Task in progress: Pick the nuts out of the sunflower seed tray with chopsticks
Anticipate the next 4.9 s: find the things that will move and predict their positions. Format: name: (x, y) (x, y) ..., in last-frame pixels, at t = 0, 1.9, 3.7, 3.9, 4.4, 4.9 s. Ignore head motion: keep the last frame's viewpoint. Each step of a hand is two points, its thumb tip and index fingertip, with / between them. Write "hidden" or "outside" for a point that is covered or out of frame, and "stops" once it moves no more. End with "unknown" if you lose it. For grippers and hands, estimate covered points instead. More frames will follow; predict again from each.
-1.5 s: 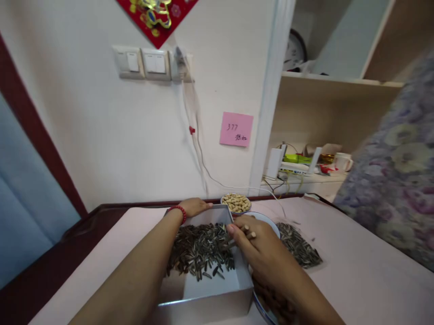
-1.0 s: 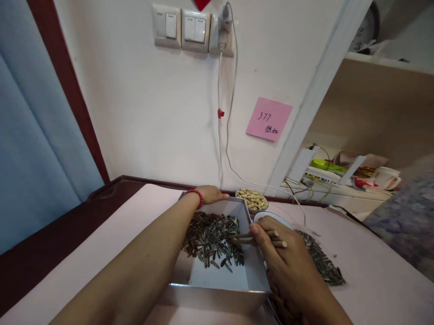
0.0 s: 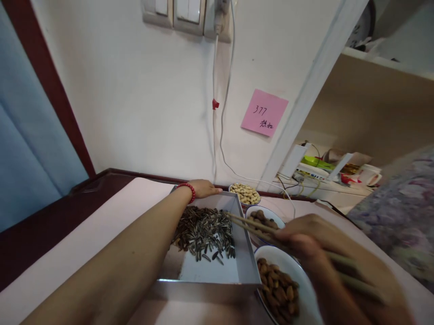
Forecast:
pair of wooden chopsticks: hidden (262, 250) hidden (242, 247) (237, 246) (231, 243)

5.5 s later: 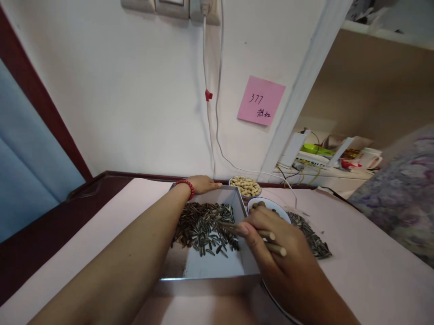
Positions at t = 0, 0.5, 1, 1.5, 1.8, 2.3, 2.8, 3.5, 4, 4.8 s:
pair of wooden chopsticks: (251, 234) (249, 231) (244, 233) (245, 234) (239, 234) (241, 234) (395, 222) (263, 216) (239, 225) (243, 225)
right hand: (245, 221)/(254, 248) (237, 220)/(241, 240) (235, 222)/(244, 246) (240, 222)/(246, 246) (230, 225)/(238, 246) (234, 225)/(242, 248) (410, 213)/(381, 221) (262, 209)/(256, 227) (229, 222)/(229, 228) (239, 214)/(248, 235)

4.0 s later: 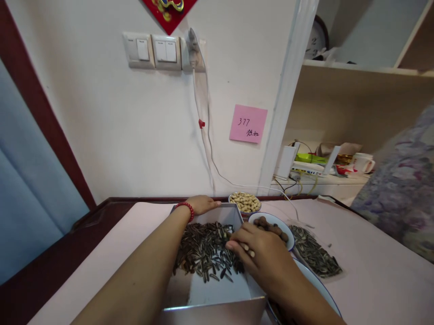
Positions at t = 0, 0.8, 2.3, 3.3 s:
left hand: (221, 210)/(215, 209) (220, 211)/(215, 209) (220, 210)/(215, 209) (214, 174)/(213, 176)
right hand: (230, 241)/(231, 248) (237, 233)/(247, 254) (235, 238)/(242, 260) (231, 240)/(240, 261)

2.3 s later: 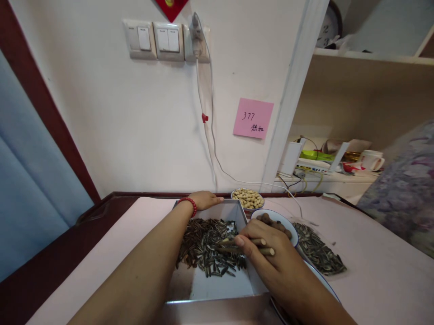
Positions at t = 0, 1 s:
left hand: (223, 206)/(217, 205) (217, 170)/(215, 172)

